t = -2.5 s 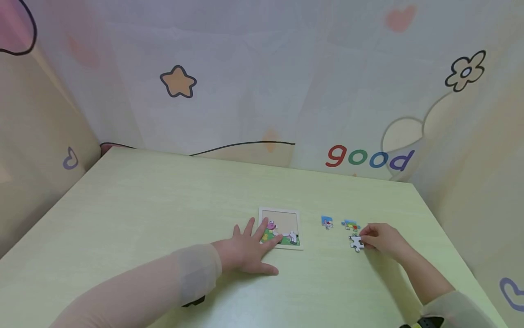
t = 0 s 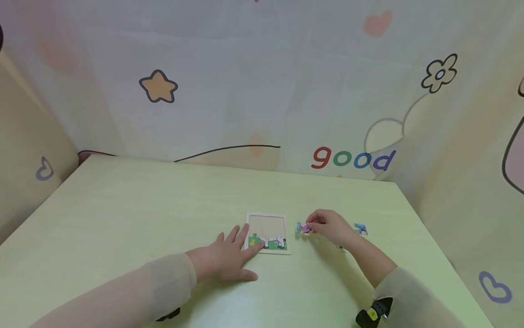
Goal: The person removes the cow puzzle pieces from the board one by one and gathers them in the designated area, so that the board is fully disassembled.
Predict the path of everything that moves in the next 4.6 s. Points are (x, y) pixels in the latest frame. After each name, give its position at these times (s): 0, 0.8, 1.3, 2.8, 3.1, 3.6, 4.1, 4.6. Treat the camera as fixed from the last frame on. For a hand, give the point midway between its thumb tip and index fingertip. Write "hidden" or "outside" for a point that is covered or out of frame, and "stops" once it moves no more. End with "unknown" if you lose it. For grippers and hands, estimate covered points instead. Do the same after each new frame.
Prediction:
pink cow-snout puzzle piece: (304, 229) (320, 241) hidden hidden (320, 240) stops
corner puzzle piece with cow hind legs: (280, 243) (280, 243) (280, 244) (313, 246) (340, 254) (360, 258) (370, 264) (369, 265)
right hand: (307, 221) (315, 229) (283, 234) (314, 233) (337, 239) (357, 244) (364, 250) (329, 236)

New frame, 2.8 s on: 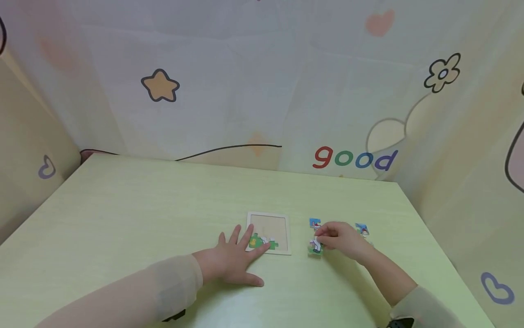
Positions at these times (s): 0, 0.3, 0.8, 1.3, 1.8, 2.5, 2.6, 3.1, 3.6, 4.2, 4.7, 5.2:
corner puzzle piece with cow hind legs: (314, 246) (341, 253) (361, 258) (371, 264) stops
green puzzle piece with cow front legs: (269, 243) (269, 243) (269, 243) (269, 243) (269, 243) (266, 243) (266, 244) (280, 240) (318, 246) (346, 260) stops
right hand: (315, 233) (338, 239) (358, 243) (365, 250) (330, 235) (275, 237) (273, 237) (287, 231) (322, 237) (345, 250) (330, 240) (264, 235)

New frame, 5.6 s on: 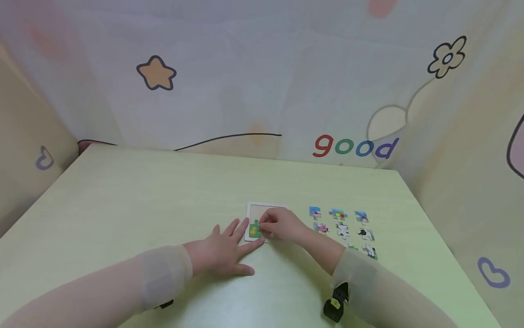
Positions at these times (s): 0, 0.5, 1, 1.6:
green corner puzzle piece with yellow flower: (255, 230) (290, 232) (323, 246) (323, 248)
right hand: (263, 222) (295, 223) (323, 237) (326, 232)

